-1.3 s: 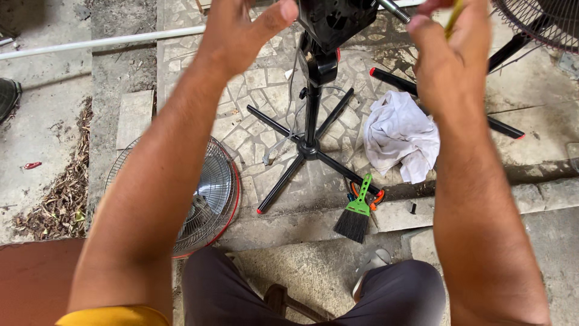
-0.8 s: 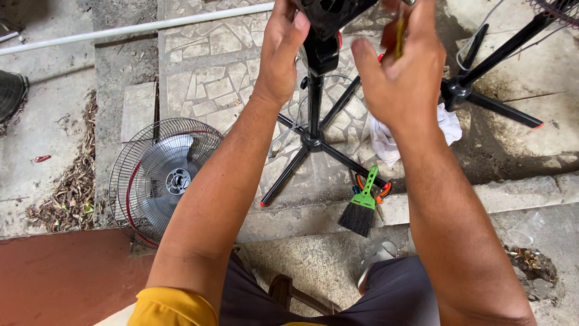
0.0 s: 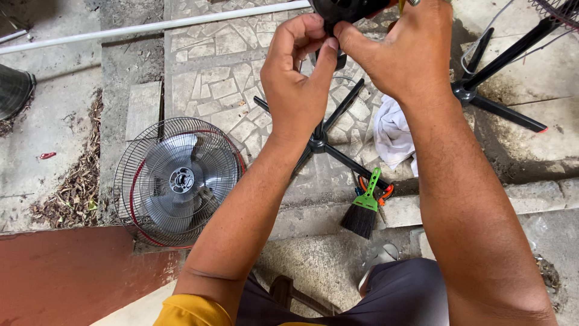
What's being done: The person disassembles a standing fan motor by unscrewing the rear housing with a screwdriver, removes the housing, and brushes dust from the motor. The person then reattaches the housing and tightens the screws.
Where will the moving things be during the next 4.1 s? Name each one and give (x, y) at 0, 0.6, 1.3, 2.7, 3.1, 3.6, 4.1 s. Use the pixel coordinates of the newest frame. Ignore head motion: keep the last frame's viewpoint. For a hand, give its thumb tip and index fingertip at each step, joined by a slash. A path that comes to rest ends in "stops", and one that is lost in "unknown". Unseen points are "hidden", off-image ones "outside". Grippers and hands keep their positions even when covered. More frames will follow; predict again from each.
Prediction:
yellow-handled screwdriver: (402, 6) (395, 1) (391, 13) (394, 17) (402, 16) (405, 21) outside
black fan motor housing: (346, 7) outside outside outside outside outside outside
left hand: (332, 43)/(320, 22) (332, 44)/(322, 33) (344, 41)/(327, 29) (336, 40)/(322, 39) (339, 40)/(322, 38) (344, 45)/(323, 40) (315, 26)/(296, 17)
right hand: (347, 33)/outside (345, 39)/outside (352, 32)/outside (367, 20)/(376, 22) (364, 26)/(373, 28) (365, 24)/(376, 25) outside

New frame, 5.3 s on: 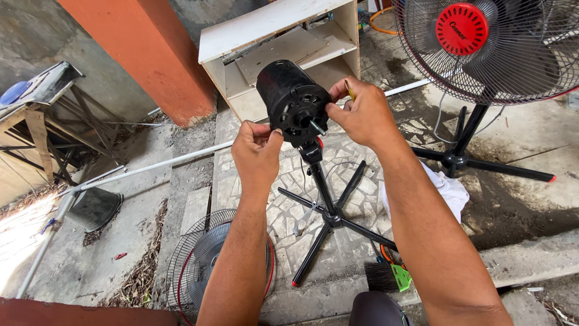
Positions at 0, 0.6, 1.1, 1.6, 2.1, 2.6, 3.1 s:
yellow-handled screwdriver: (351, 93) (345, 125) (341, 126) (333, 126) (341, 143) (332, 155) (327, 157)
left hand: (278, 131)/(271, 134) (291, 145)/(285, 137) (299, 142)/(287, 147) (298, 140)/(291, 145) (282, 143)/(285, 141) (252, 99)/(294, 95) (253, 96)/(281, 83)
right hand: (326, 107)/(333, 102) (325, 126)/(320, 117) (325, 129)/(330, 127) (327, 127)/(333, 126) (321, 131)/(319, 140) (316, 138)/(311, 145) (315, 138)/(308, 148)

